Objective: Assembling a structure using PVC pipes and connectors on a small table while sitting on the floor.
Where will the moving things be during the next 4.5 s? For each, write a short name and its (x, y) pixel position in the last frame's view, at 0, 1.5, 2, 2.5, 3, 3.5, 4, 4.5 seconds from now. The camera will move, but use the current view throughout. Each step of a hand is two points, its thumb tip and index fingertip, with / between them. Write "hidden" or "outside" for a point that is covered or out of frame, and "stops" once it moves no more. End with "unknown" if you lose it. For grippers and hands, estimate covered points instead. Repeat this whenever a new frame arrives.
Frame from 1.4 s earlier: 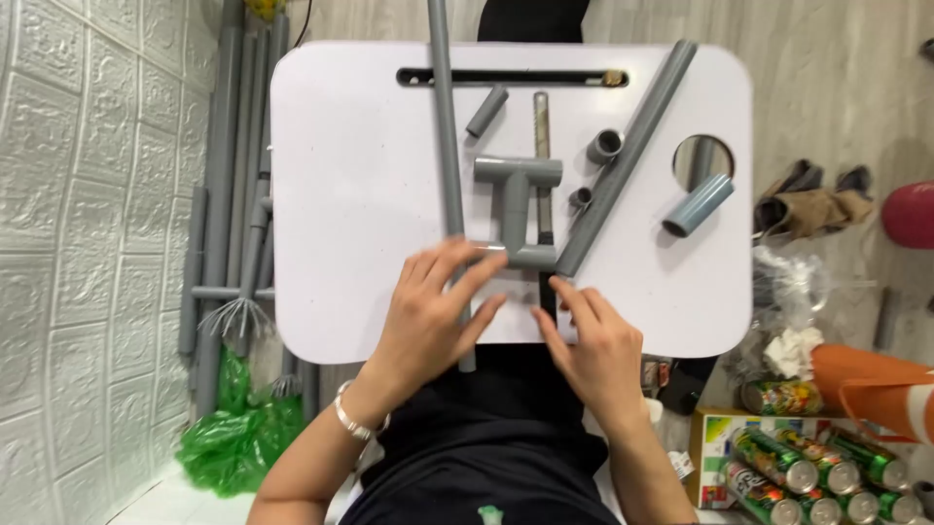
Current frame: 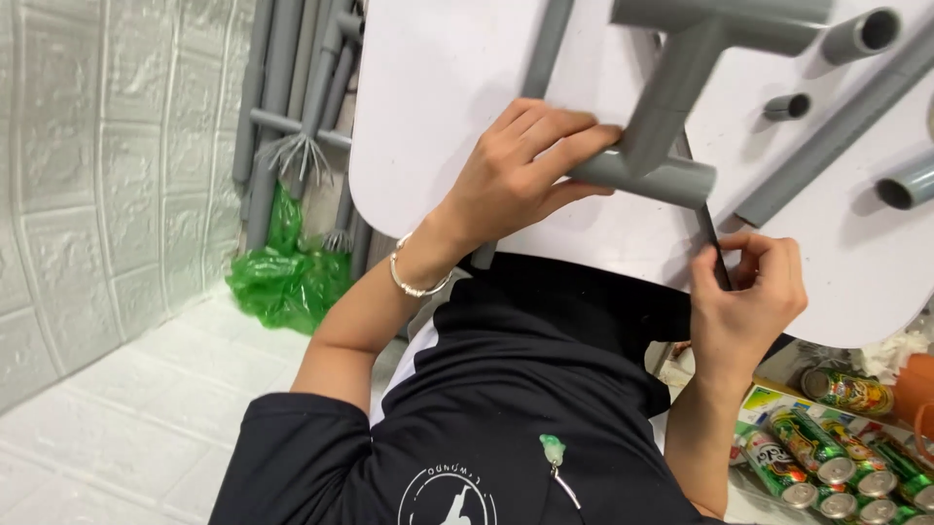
H-shaped gray PVC pipe assembly: (674, 90) (637, 195) (607, 186) (619, 198) (629, 209) (608, 198) (618, 206) (612, 194)
hacksaw blade with black taped handle: (683, 153) outside (594, 94) (566, 134) (551, 128) (551, 143) (552, 122) (544, 120)
left hand: (614, 184)/(614, 134) (627, 267)/(651, 105) (611, 286)/(662, 116) (636, 295)/(680, 117) (622, 315)/(679, 116) (608, 298)/(643, 103) (621, 307)/(652, 118) (617, 307)/(640, 95)
right hand: (710, 250)/(726, 246) (751, 177)/(725, 145) (661, 278)/(678, 229) (633, 294)/(648, 249) (640, 293)/(654, 246) (632, 296)/(645, 252) (639, 287)/(650, 240) (632, 290)/(645, 245)

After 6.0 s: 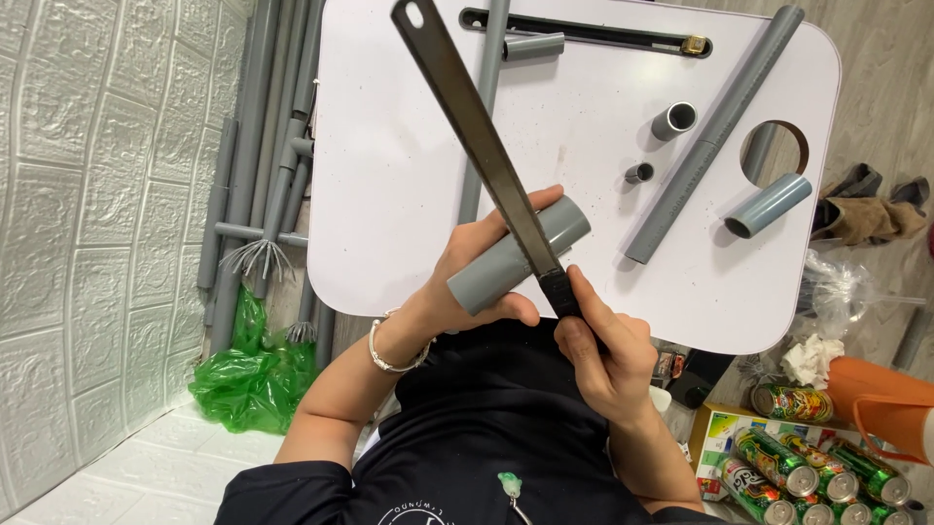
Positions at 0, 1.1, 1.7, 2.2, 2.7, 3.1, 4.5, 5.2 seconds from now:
H-shaped gray PVC pipe assembly: (518, 258) (527, 260) (510, 258) (469, 251) (410, 242) (393, 177) (476, 227) (402, 150)
hacksaw blade with black taped handle: (493, 163) (488, 164) (478, 182) (567, 175) (596, 189) (594, 189) (602, 224) (602, 224)
tiny gray PVC pipe piece: (639, 174) (639, 174) (639, 174) (639, 174) (639, 174) (639, 174) (598, 207) (619, 186)
left hand: (531, 334)/(553, 197) (532, 336)/(563, 210) (511, 329)/(545, 210) (463, 266)/(500, 171) (397, 230)/(423, 154) (429, 164)/(379, 97) (487, 222)/(532, 154) (460, 134)/(427, 56)
right hand: (571, 317)/(570, 268) (576, 314)/(572, 268) (574, 319)/(564, 267) (604, 316)/(617, 257) (600, 300)/(628, 243) (576, 291)/(603, 239) (613, 231)/(641, 191) (615, 194)/(630, 180)

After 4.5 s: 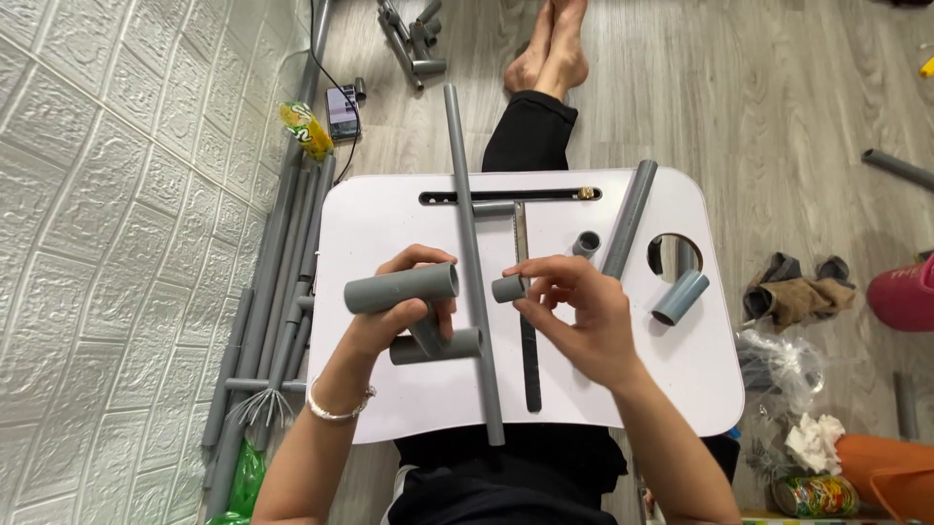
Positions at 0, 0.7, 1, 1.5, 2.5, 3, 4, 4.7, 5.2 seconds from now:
H-shaped gray PVC pipe assembly: (419, 314) (370, 275) (403, 282) (382, 259) (372, 203) (486, 207) (445, 298) (337, 232) (358, 236)
long thin gray PVC pipe: (473, 265) (473, 265) (473, 265) (468, 265) (477, 290) (487, 190) (392, 257) (616, 225) (457, 228)
tiny gray PVC pipe piece: (508, 289) (545, 280) stops
left hand: (422, 306)/(454, 260) (410, 258)/(382, 214) (443, 305)/(398, 225) (407, 257)/(357, 223) (392, 207)/(300, 150) (452, 253)/(378, 193) (480, 287)/(472, 278) (371, 222)/(358, 228) (387, 238)/(373, 240)
right hand: (517, 302)/(521, 269) (542, 285)/(550, 274) (526, 284)/(537, 270) (502, 327)/(508, 313) (574, 415)/(571, 384) (538, 331)/(516, 315) (478, 369)/(460, 360) (760, 353)/(762, 328) (487, 361)/(476, 333)

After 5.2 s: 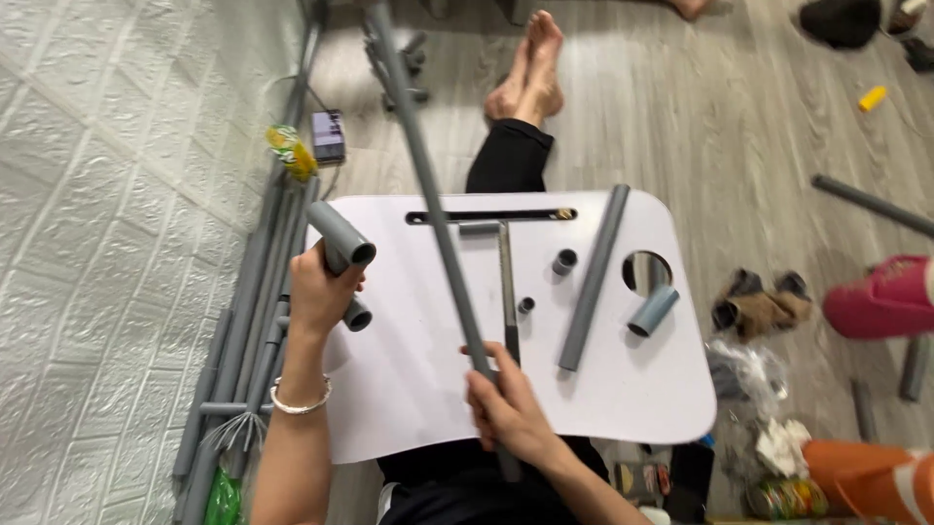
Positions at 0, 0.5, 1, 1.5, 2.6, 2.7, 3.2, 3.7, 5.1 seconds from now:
H-shaped gray PVC pipe assembly: (341, 257) (394, 266) (394, 263) (399, 280) (394, 285) (404, 288) (414, 304) (426, 294) (422, 297)
long thin gray PVC pipe: (444, 245) (432, 287) (405, 271) stops
left hand: (370, 259)/(356, 261) (414, 274)/(394, 277) (408, 276)/(391, 262) (441, 277)/(430, 258) (433, 275)/(416, 298) (445, 285)/(427, 304) (464, 300)/(439, 321) (462, 292)/(451, 308) (465, 295)/(443, 311)
right hand: (471, 376)/(459, 350) (422, 407)/(430, 344) (608, 336)/(597, 332) (583, 346)/(572, 345) (468, 288)/(454, 266) (458, 308)/(441, 275) (449, 334)/(440, 289) (450, 323)/(451, 299) (452, 319)/(452, 287)

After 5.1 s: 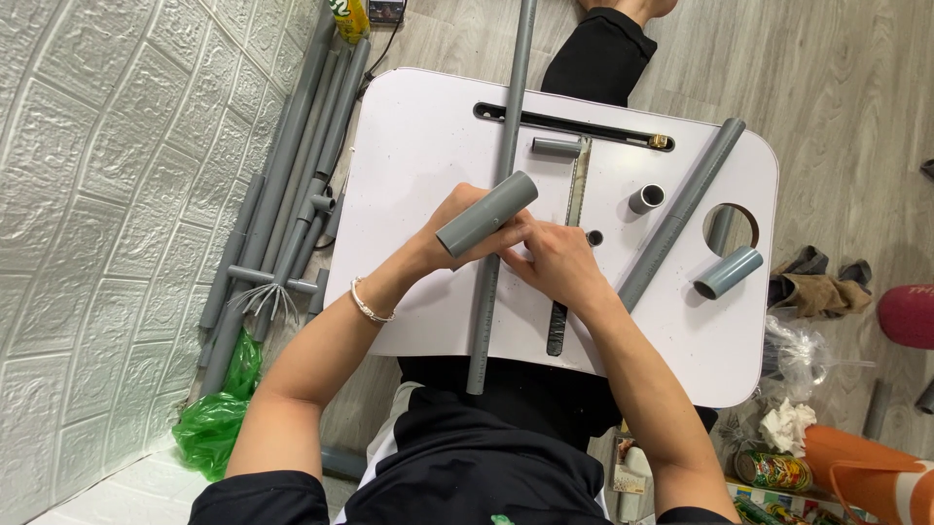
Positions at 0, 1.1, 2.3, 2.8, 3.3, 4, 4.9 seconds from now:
right hand: (501, 248)/(510, 214) (508, 247)/(513, 228) (507, 245)/(504, 213) (507, 247)/(502, 211) (505, 248)/(497, 212) (503, 248)/(498, 216) (576, 220)/(573, 182)

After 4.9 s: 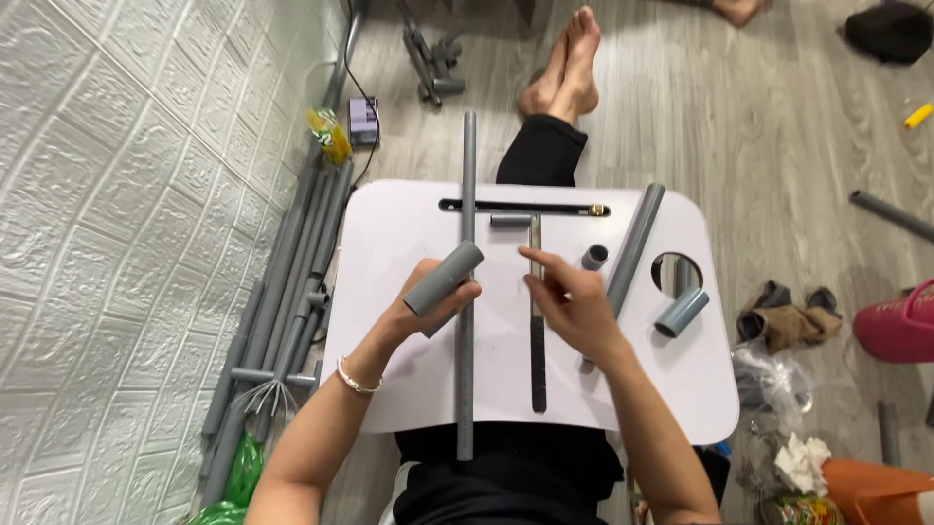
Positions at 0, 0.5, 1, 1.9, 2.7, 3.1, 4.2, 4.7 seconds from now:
thick medium-length gray PVC pipe: (623, 274) (623, 274) (623, 274) (636, 259) (703, 197) (662, 178) (650, 184) (651, 187)
right hand: (529, 278)/(518, 247) outside outside (619, 328)/(632, 332) (709, 253)/(726, 228) (674, 238)/(691, 212) (661, 239)/(677, 212) (663, 240)/(680, 215)

